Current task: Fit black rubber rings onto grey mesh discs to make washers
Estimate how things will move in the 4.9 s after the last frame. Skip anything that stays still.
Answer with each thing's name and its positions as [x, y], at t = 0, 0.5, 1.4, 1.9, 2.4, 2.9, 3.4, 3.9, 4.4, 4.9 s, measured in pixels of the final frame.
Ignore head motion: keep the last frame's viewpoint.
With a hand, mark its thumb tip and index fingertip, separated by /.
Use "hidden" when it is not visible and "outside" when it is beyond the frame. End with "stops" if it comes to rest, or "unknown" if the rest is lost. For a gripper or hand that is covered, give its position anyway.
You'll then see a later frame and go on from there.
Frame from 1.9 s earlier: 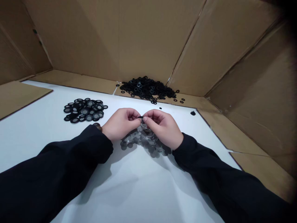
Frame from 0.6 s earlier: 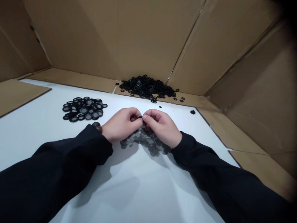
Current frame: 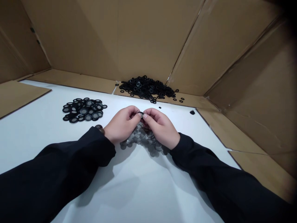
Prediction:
right hand: [143, 115]/[143, 118] [144, 117]/[144, 121] [143, 118]/[145, 123] [145, 115]/[144, 118] [144, 115]/[145, 120] [145, 119]/[146, 121] [146, 117]/[147, 121] [145, 117]/[145, 120] [142, 119]/[143, 121] [143, 124]/[141, 115]

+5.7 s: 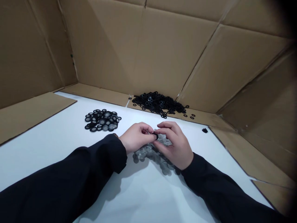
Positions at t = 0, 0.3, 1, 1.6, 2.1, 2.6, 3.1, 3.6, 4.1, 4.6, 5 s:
black rubber ring with mesh insert: [155, 136] [156, 138] [148, 126] hidden hidden hidden hidden hidden hidden hidden hidden
pile of grey mesh discs: [154, 154] [154, 154] [154, 154] [154, 154] [157, 152] [154, 151] [159, 146] [158, 147] [159, 145] [155, 143] [155, 145]
left hand: [157, 137]/[154, 138] [158, 139]/[155, 138] [151, 127]/[150, 129] [122, 116]/[124, 119] [124, 116]/[120, 114] [139, 123]/[137, 113] [162, 153]/[155, 131] [162, 158]/[162, 137] [156, 146]/[161, 137] [153, 140]/[159, 137] [154, 137]/[159, 137]
right hand: [157, 139]/[155, 133] [155, 140]/[158, 135] [169, 127]/[169, 120] [170, 129]/[168, 126] [160, 141]/[155, 127] [152, 148]/[147, 133] [167, 133]/[162, 126] [159, 136]/[158, 125] [155, 143]/[153, 130] [156, 143]/[154, 133] [158, 140]/[155, 134]

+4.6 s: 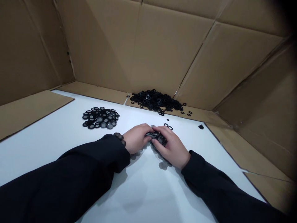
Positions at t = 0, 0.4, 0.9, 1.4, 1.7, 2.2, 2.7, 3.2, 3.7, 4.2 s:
left hand: [151, 137]/[157, 134] [152, 134]/[156, 134] [151, 131]/[155, 132] [151, 129]/[153, 130] [150, 128]/[151, 129] [150, 126]/[150, 125] [148, 126]/[149, 127] [150, 126]/[151, 128] [149, 128]/[150, 129] [151, 129]/[150, 130]
right hand: [154, 140]/[151, 130] [156, 137]/[153, 131] [158, 134]/[157, 131] [160, 132]/[159, 127] [162, 131]/[160, 127] [165, 130]/[161, 127] [162, 131]/[160, 129] stops

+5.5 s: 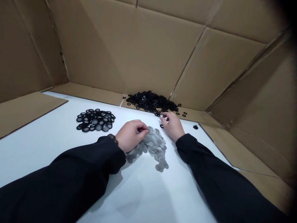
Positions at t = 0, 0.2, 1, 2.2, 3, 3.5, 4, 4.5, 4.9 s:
black rubber ring: hidden hidden [156, 122] [150, 129] [150, 130] [148, 131] [148, 129] [149, 132] [149, 128]
right hand: [162, 117]/[161, 113] [158, 115]/[158, 110] [156, 126]/[158, 121] [151, 135]/[151, 132] [151, 132]/[151, 129] [148, 134]/[151, 133] [150, 130]/[151, 133] stops

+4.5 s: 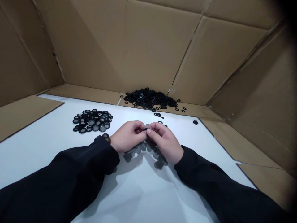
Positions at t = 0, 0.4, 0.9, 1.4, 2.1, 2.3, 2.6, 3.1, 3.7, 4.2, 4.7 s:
left hand: [149, 134]/[147, 136] [146, 127]/[145, 130] [148, 132]/[146, 135] [148, 128]/[146, 131] [148, 126]/[146, 130] [147, 130]/[146, 133] [146, 130]/[145, 133] [149, 129]/[147, 132] [148, 127]/[147, 130] [149, 129]/[147, 132] [150, 130]/[149, 134]

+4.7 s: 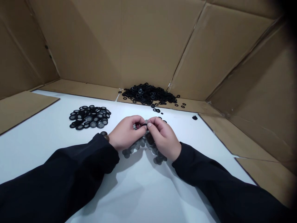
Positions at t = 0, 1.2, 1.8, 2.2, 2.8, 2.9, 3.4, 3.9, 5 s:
black rubber ring: [145, 126] [145, 125] [144, 125] [145, 128] [146, 130] [146, 130] [147, 130] [134, 116] hidden
grey mesh disc: [145, 126] [145, 125] [144, 125] [145, 128] [146, 130] [146, 130] [147, 130] [134, 116] hidden
black rubber ring: hidden hidden hidden hidden hidden hidden hidden [159, 122] [145, 121]
left hand: [148, 126]/[147, 130] [147, 125]/[145, 128] [148, 125]/[146, 128] [149, 129]/[148, 131] [149, 129]/[148, 134] [150, 130]/[147, 135] [150, 131]/[146, 135] [138, 117]/[136, 119] [148, 122]/[146, 128]
right hand: [149, 123]/[148, 128] [147, 126]/[149, 130] [146, 132]/[148, 121] [148, 133]/[143, 124] [147, 136]/[143, 125] [145, 137]/[146, 124] [145, 136]/[146, 125] [153, 127]/[150, 114] [149, 122]/[147, 119]

